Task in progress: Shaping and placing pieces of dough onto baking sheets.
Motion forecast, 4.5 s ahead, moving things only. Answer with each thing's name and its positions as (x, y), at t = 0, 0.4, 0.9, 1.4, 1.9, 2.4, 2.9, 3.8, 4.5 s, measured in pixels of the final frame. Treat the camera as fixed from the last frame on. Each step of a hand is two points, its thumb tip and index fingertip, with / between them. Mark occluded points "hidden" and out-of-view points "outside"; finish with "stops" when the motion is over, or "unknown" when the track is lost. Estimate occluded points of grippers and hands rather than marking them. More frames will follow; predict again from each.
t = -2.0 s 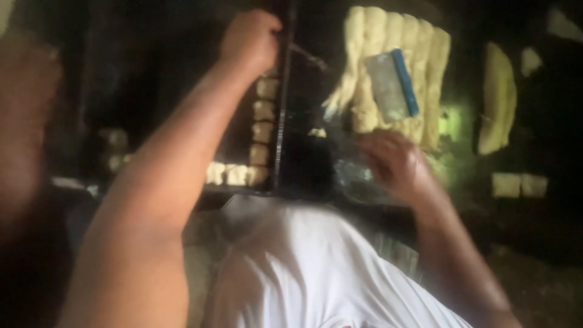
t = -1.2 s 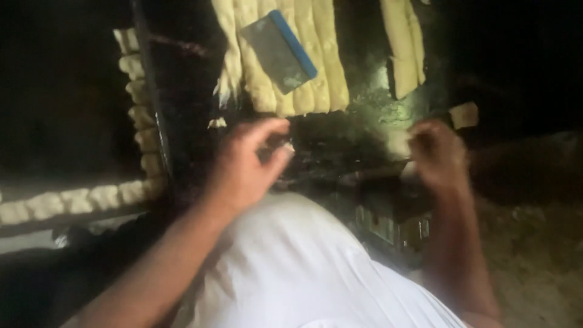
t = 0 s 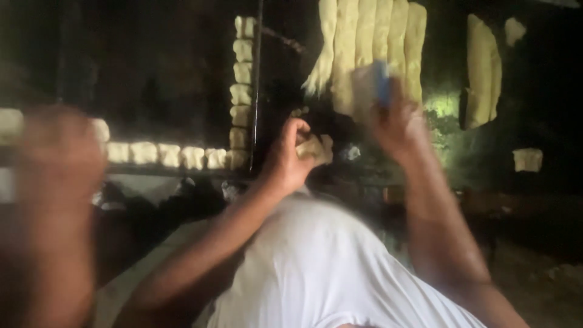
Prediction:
small dough piece: (315, 149) (318, 143) (317, 145) (322, 138) (295, 129) (271, 135) (231, 143) hidden hidden
small dough piece: (527, 159) (527, 159) (527, 159) (527, 159) (527, 159) (527, 159) (527, 159) (527, 159) (528, 182)
left hand: (309, 150)/(304, 122) (319, 150)/(310, 113) (318, 147)/(324, 137) (327, 153)/(328, 128) (305, 128)/(308, 117) (285, 127)/(293, 119) (256, 137)/(252, 106) (235, 91)/(233, 72) (299, 81)/(300, 70)
right hand: (374, 98)/(380, 84) (336, 136)/(329, 124) (335, 161)/(337, 153) (333, 132)/(341, 123) (318, 164)/(314, 159) (300, 160)/(304, 129) (279, 142)/(268, 124) (321, 98)/(317, 101) (533, 185)/(539, 174)

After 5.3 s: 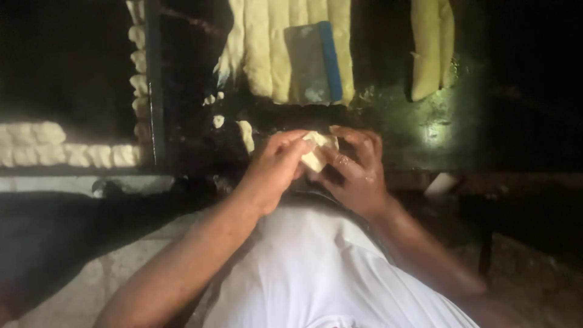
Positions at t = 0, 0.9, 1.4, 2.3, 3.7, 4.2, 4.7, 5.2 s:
dough scraper with blue handle: (313, 62) (313, 62) (313, 62) (313, 62) (313, 62) (313, 62) (313, 62) (345, 122)
small dough piece: (318, 150) (259, 163) (230, 145) (269, 155) hidden (142, 158) (159, 160) (159, 160)
left hand: (304, 144)/(314, 134) (226, 159)/(222, 159) (230, 151)/(220, 135) (265, 156)/(238, 106) (128, 169)/(128, 163) (140, 157)/(145, 148) (137, 145)/(124, 124) (207, 185)/(201, 166)
right hand: (315, 177)/(323, 151) (302, 169)/(279, 133) (259, 132)/(258, 121) (289, 148)/(288, 119) (200, 109)/(191, 103) (480, 157)/(514, 151) (454, 161)/(480, 137) (348, 101)/(349, 74)

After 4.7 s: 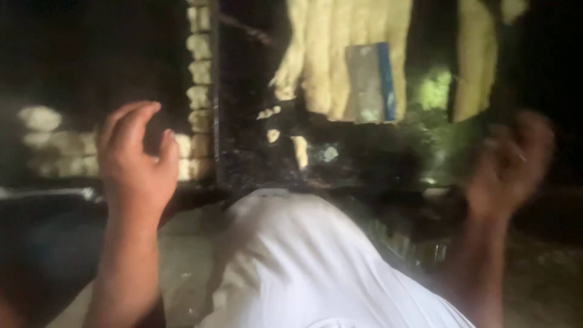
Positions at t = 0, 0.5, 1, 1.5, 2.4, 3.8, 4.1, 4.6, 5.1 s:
dough scraper with blue handle: (371, 82) (383, 109) (366, 44) stops
long dough strip: (399, 50) (399, 50) (381, 69) (395, 131) (440, 161) (453, 151) (449, 152) (449, 152) (441, 153)
left hand: (172, 135)/(161, 112) (248, 175)/(244, 155) (300, 144)/(304, 141) (344, 119)/(369, 88) (416, 156)/(404, 152) (398, 157)/(394, 147) (388, 157)/(385, 146) (377, 156)/(374, 147) (343, 155)/(344, 146)
right hand: (488, 147)/(517, 121) (380, 89)/(378, 62) (382, 18)/outside (417, 163)/(411, 133) (518, 159)/(516, 155) (433, 167)/(440, 145) (402, 175)/(410, 152) (378, 183)/(386, 157) (356, 182)/(363, 154)

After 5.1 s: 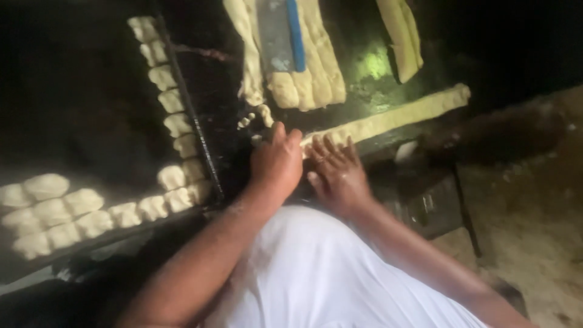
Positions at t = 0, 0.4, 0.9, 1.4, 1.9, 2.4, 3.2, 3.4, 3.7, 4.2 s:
dough scraper with blue handle: (281, 35) (281, 35) (318, 26) (354, 123) (429, 112) (521, 92) (537, 71) (439, 20) (292, 43) (292, 43)
long dough strip: (386, 122) (393, 118) (394, 112) (402, 101) hidden hidden hidden hidden hidden hidden
small dough piece: hidden hidden hidden (313, 132) (319, 135) (342, 136) (341, 140) (332, 140) (340, 138) (289, 132)
left hand: (294, 149)/(294, 139) (296, 136)/(295, 127) (309, 139)/(302, 130) (300, 126)/(297, 125) (308, 132)/(302, 129) (331, 135)/(326, 128) (335, 141)/(330, 125) (327, 142)/(326, 123) (331, 140)/(329, 124) (290, 141)/(292, 140)
right hand: (314, 172)/(314, 143) (328, 140)/(321, 119) (325, 29)/(328, 4) (360, 123)/(375, 88) (428, 97)/(433, 77) (523, 71)/(526, 63) (546, 50)/(558, 40) outside (350, 118)/(335, 86) (313, 149)/(306, 140)

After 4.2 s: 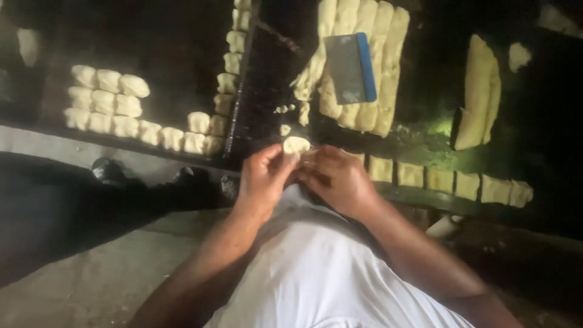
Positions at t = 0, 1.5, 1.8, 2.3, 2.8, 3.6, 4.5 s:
small dough piece: (296, 148) (278, 156) (298, 157) (282, 161) (224, 151) (283, 134) (255, 164)
left hand: (293, 156)/(296, 157) (274, 147)/(289, 146) (284, 157)/(287, 153) (283, 172)/(288, 163) (230, 156)/(236, 140) (291, 141)/(288, 126) (254, 163)/(253, 155)
right hand: (309, 174)/(307, 162) (278, 183)/(287, 150) (301, 156)/(303, 149) (292, 159)/(299, 150) (306, 118)/(301, 112) (296, 162)/(295, 155) (266, 161)/(264, 166)

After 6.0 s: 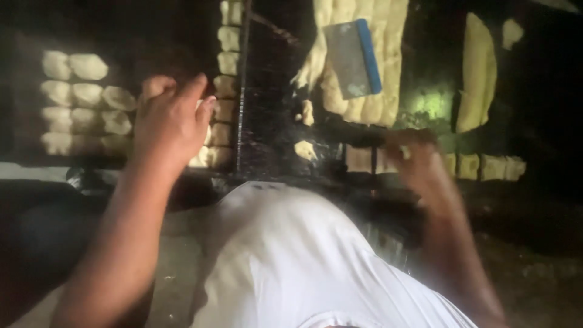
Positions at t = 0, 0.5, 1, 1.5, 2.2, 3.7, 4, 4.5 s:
small dough piece: (359, 159) (294, 134) (266, 120) (295, 119) (339, 136) (237, 149) (176, 99) (194, 95)
left hand: (213, 107)/(212, 109) (272, 137)/(278, 134) (244, 124)/(242, 110) (288, 119)/(289, 116) (332, 143)/(338, 133) (238, 156)/(220, 118) (159, 141)/(138, 114) (187, 94)/(194, 88)
right hand: (388, 150)/(386, 142) (312, 149)/(307, 133) (297, 162)/(291, 156) (340, 149)/(340, 142) (345, 138)/(351, 138) (247, 150)/(246, 143) (178, 86)/(175, 81) (335, 97)/(329, 85)

